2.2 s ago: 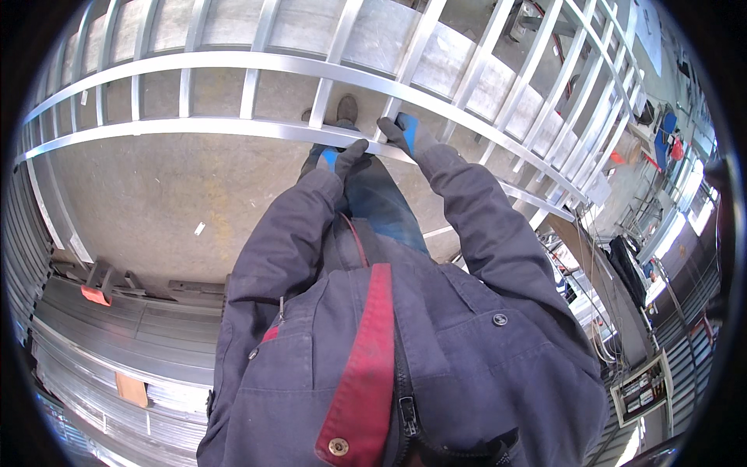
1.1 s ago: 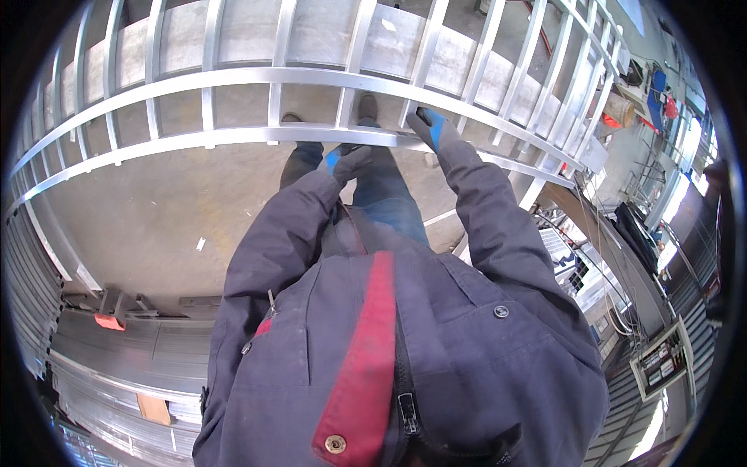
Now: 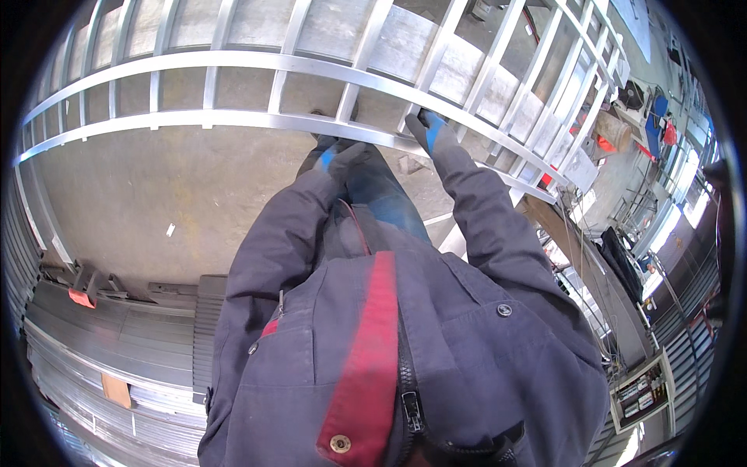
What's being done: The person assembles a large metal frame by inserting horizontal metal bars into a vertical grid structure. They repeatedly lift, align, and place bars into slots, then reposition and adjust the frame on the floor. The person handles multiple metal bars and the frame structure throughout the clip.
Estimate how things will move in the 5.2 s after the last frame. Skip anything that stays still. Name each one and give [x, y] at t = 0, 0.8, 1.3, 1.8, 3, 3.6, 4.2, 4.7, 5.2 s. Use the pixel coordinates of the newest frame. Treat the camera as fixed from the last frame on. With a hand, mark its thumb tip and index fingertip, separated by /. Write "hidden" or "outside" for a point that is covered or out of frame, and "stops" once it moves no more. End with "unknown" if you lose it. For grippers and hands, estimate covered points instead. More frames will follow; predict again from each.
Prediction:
silver metal railing frame: [338, 61] [349, 65] [390, 77] [389, 78] [430, 96] [413, 18] [398, 9] [434, 85] [433, 82]
left hand: [353, 137]/[360, 135] [368, 134]/[369, 136] [422, 152]/[417, 149] [419, 151]/[416, 152] [459, 162]/[447, 158] [459, 162]/[449, 160] [436, 157]/[442, 161] [445, 172]/[447, 172] [483, 172]/[476, 170]
right hand: [409, 116]/[415, 116] [437, 133]/[436, 129] [441, 131]/[436, 133] [442, 136]/[438, 138] [473, 155]/[470, 153] [477, 158]/[481, 137] [475, 154]/[468, 149] [525, 168]/[518, 165] [504, 166]/[497, 165]

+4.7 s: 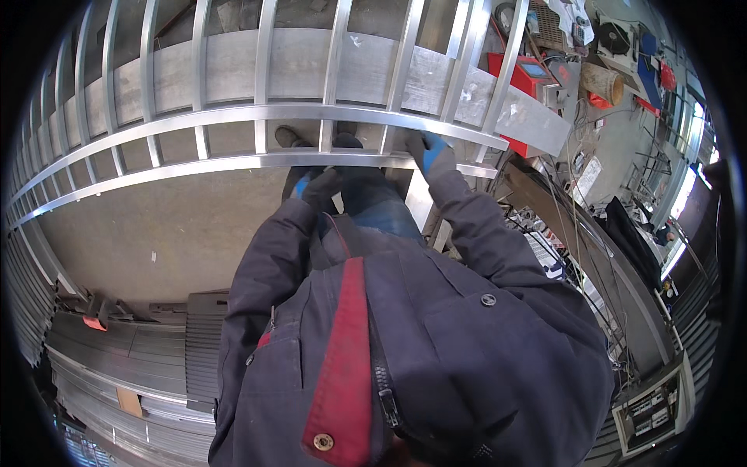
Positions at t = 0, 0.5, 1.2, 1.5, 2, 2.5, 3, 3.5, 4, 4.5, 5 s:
silver metal railing frame: [263, 82] [252, 81] [249, 74] [252, 66] [262, 60] [254, 68] [260, 68] [265, 49] [293, 36] [313, 34] [319, 47]
left hand: [322, 168]/[331, 166] [361, 157]/[364, 156] [348, 159]/[355, 156] [378, 181]/[379, 177] [409, 167]/[414, 164] [410, 167]/[414, 166] [411, 167]/[413, 165] [411, 165]/[415, 165] [476, 160]/[453, 152] [478, 156]/[455, 155] [446, 175]/[438, 158]
right hand: [408, 136]/[408, 135] [381, 142]/[385, 142] [380, 146]/[385, 141] [491, 162]/[491, 160] [477, 151]/[473, 157] [475, 158]/[472, 154] [470, 154]/[468, 154] [471, 148]/[467, 151] [492, 148]/[482, 144] [490, 140]/[478, 136] [476, 146]/[468, 142]

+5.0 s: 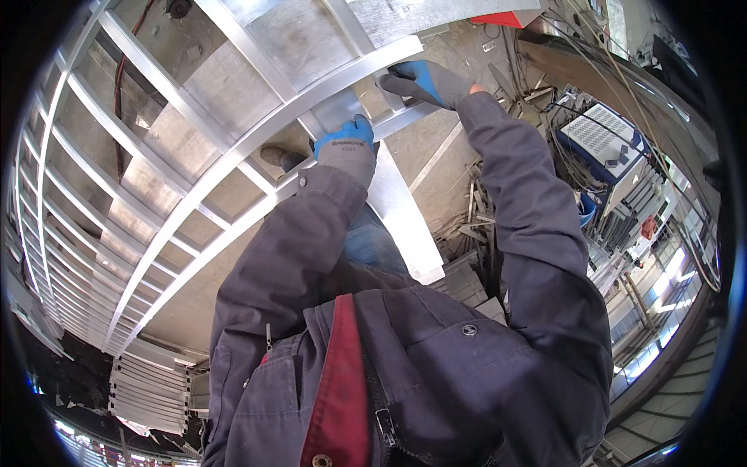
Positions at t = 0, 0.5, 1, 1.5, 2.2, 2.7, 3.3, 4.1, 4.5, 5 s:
silver metal railing frame: [128, 198] [128, 204] [81, 172] [58, 138] [63, 116] [42, 121] hidden [103, 65] [143, 61] [106, 147]
left hand: [377, 142]/[357, 128] [368, 140]/[356, 116] [391, 114]/[372, 112] [375, 98]/[366, 67] [355, 90]/[367, 54] unknown
right hand: [383, 83]/[388, 75] [386, 91]/[391, 86] [391, 88]/[390, 84] [376, 97]/[388, 86] [380, 98]/[392, 94] [371, 94]/[384, 84] [376, 99]/[393, 90] [439, 112]/[462, 96] [426, 120]/[448, 102] [378, 87]/[381, 80]

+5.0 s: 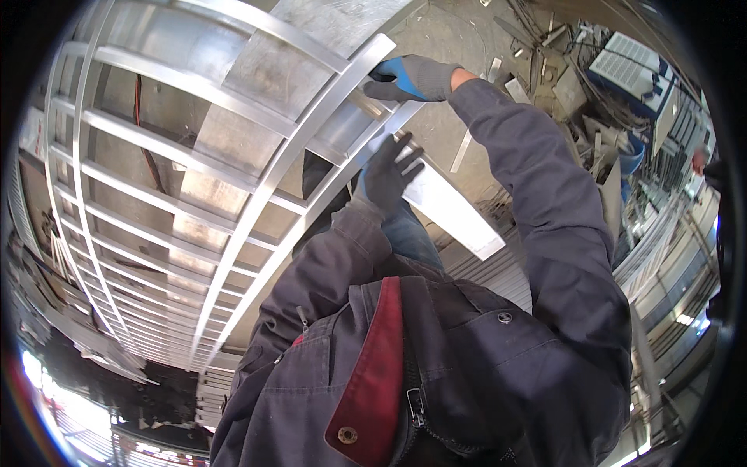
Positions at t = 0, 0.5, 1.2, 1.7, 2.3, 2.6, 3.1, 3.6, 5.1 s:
silver metal railing frame: [146, 222] [160, 239] [165, 238] [160, 214] [147, 146] [135, 136] [140, 169] [150, 197] [135, 199]
left hand: [387, 145]/[400, 130] [380, 138]/[395, 127] [384, 143]/[395, 129] [408, 177]/[410, 171] [359, 103]/[390, 82] [354, 99]/[382, 85] [368, 99]/[395, 85] [323, 206]/[321, 182] [292, 165]/[306, 148]
right hand: [367, 91]/[373, 79] [372, 94]/[378, 82] [370, 103]/[388, 94] [460, 58]/[450, 47] [375, 143]/[379, 121] [361, 127]/[385, 108] [380, 132]/[369, 117] [327, 186]/[344, 163] [314, 213]/[310, 198]

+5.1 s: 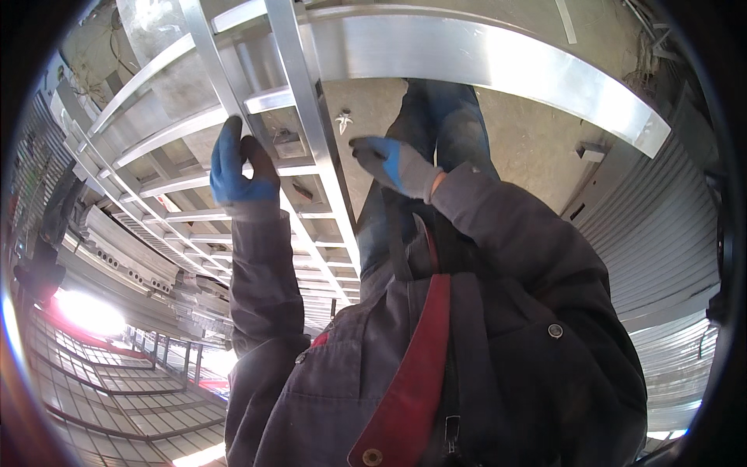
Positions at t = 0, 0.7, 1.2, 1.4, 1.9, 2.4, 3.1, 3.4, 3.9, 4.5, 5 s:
silver metal railing frame: [210, 222] [234, 246] [262, 260] [264, 259] [272, 280] [271, 299] [278, 202] stops
left hand: [246, 142]/[237, 121] [305, 169]/[300, 153] [300, 216]/[304, 200] [315, 216]/[311, 200] [314, 216]/[313, 204] [384, 282]/[372, 267] [394, 271]/[394, 262] [401, 285]/[398, 275] [409, 313]/[393, 306] [403, 318]/[403, 309] [413, 317]/[413, 310]
right hand: [357, 160]/[351, 144] [331, 191]/[337, 168] [366, 223]/[362, 202] [351, 234]/[348, 207] [358, 223]/[357, 197] [398, 246]/[411, 235] [394, 282]/[394, 263] [395, 282]/[391, 267] [388, 305]/[382, 291] [375, 324]/[371, 315] [391, 334]/[386, 324]

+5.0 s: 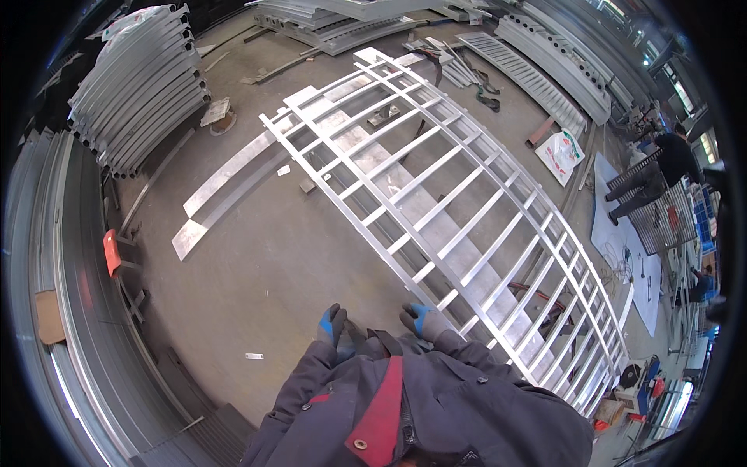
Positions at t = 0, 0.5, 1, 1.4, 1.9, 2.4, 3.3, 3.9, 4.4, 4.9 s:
silver metal railing frame: [455, 193] [424, 172] [388, 147] [385, 140] [387, 139] [392, 149] [392, 165] stops
left hand: [341, 310]/[340, 306] [292, 279]/[289, 256] [260, 181]/[260, 187] [283, 131]/[273, 144] [280, 138]/[275, 147] [279, 140]/[279, 146] [216, 179]/[223, 183] [133, 139]/[131, 125] [46, 192]/[37, 177] [45, 173]/[35, 159]
right hand: [403, 316]/[407, 307] [381, 233]/[383, 235] [323, 178]/[329, 177] [324, 190]/[333, 193] [327, 177]/[334, 183] [325, 181]/[331, 185] [281, 185]/[287, 195] [248, 233]/[257, 236] [177, 256]/[185, 253] [158, 236]/[167, 234]

